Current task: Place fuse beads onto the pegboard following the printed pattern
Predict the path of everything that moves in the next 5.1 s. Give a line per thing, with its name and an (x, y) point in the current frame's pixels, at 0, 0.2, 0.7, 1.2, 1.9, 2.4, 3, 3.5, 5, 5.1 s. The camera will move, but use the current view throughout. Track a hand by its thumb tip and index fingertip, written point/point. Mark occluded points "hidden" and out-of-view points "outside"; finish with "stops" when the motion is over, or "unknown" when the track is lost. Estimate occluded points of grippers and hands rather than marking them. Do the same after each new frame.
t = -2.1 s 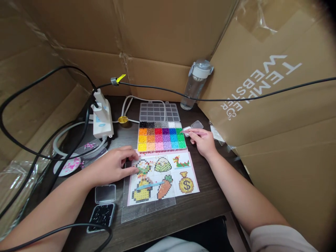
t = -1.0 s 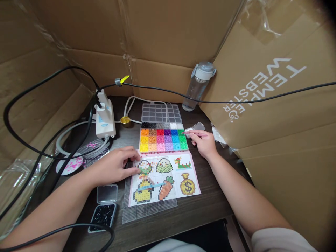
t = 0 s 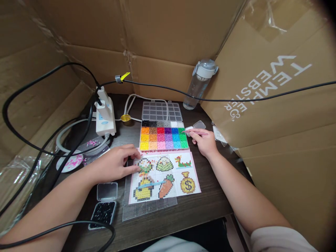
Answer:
pink tweezers: (195, 132) (195, 132) (200, 131) (180, 152) (174, 158) (184, 147) (186, 145) stops
right hand: (189, 132)/(186, 131) (189, 132)/(187, 131) (194, 131)/(193, 131) (172, 153)/(170, 152) (168, 161)/(166, 160) (178, 150)/(177, 148) (181, 146)/(179, 145) (179, 148)/(176, 147) (180, 147)/(179, 146) (181, 146)/(181, 144)

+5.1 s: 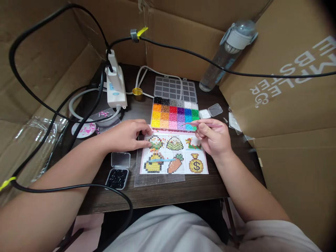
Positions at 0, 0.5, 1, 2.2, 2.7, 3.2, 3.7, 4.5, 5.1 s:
pink tweezers: (202, 124) (175, 145) (173, 147) (173, 147) (173, 147) (175, 143) (203, 118) (208, 118) (209, 112)
right hand: (197, 124)/(196, 123) (166, 149)/(162, 149) (164, 151)/(160, 150) (163, 151)/(159, 150) (164, 151)/(159, 150) (166, 147)/(164, 146) (201, 120)/(199, 118) (204, 117)/(200, 117) (203, 111)/(200, 111)

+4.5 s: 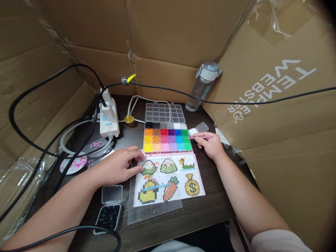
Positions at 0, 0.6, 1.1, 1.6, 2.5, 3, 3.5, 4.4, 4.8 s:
pink tweezers: (198, 137) (199, 132) (197, 132) (195, 138) (170, 162) (222, 126) (215, 127) (199, 132) (199, 132)
left hand: (143, 167)/(143, 164) (144, 166)/(143, 164) (144, 167)/(143, 164) (146, 162)/(143, 162) (154, 164)/(148, 173) (166, 144)/(160, 150) (187, 137)/(183, 139) (123, 139)/(113, 156) (134, 150)/(119, 163)
right hand: (194, 137)/(192, 137) (193, 132)/(190, 131) (193, 133)/(190, 132) (191, 138)/(189, 138) (164, 168)/(163, 166) (218, 124)/(214, 124) (214, 125)/(208, 125) (194, 131)/(190, 131) (194, 131)/(190, 131)

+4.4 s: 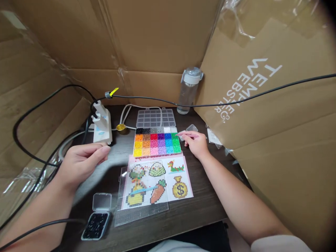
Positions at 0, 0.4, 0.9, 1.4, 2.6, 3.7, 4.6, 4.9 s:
pink tweezers: (186, 135) (187, 136) (188, 135) (189, 135) (152, 177) (156, 169) (190, 136) (189, 135)
left hand: (109, 148)/(100, 164) (122, 157)/(108, 170) (127, 159)/(114, 170) (129, 160)/(116, 170) (136, 176)/(135, 171) (136, 175)/(135, 170) (135, 172)/(134, 168) (136, 171)/(136, 167)
right hand: (182, 135)/(178, 135) (182, 135)/(179, 135) (181, 136)/(179, 135) (182, 136)/(180, 135) (146, 182)/(141, 182) (154, 170)/(149, 170) (184, 136)/(183, 136) (183, 136)/(182, 136)

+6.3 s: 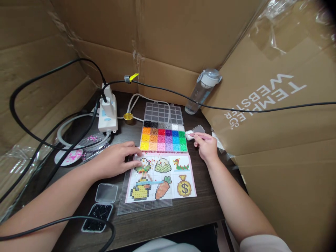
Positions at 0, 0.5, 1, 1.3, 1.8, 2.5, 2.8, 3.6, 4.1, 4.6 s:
pink tweezers: (199, 136) (167, 166) (160, 170) (160, 170) (160, 170) (200, 136) (196, 136) (194, 135) (196, 136) (163, 170)
right hand: (193, 134)/(192, 135) (162, 167)/(159, 168) (154, 174)/(149, 175) (154, 175)/(149, 175) (154, 175)/(149, 175) (194, 134)/(192, 134) (191, 134)/(188, 134) (188, 134)/(185, 134) (190, 134)/(188, 133) (155, 175)/(151, 174)

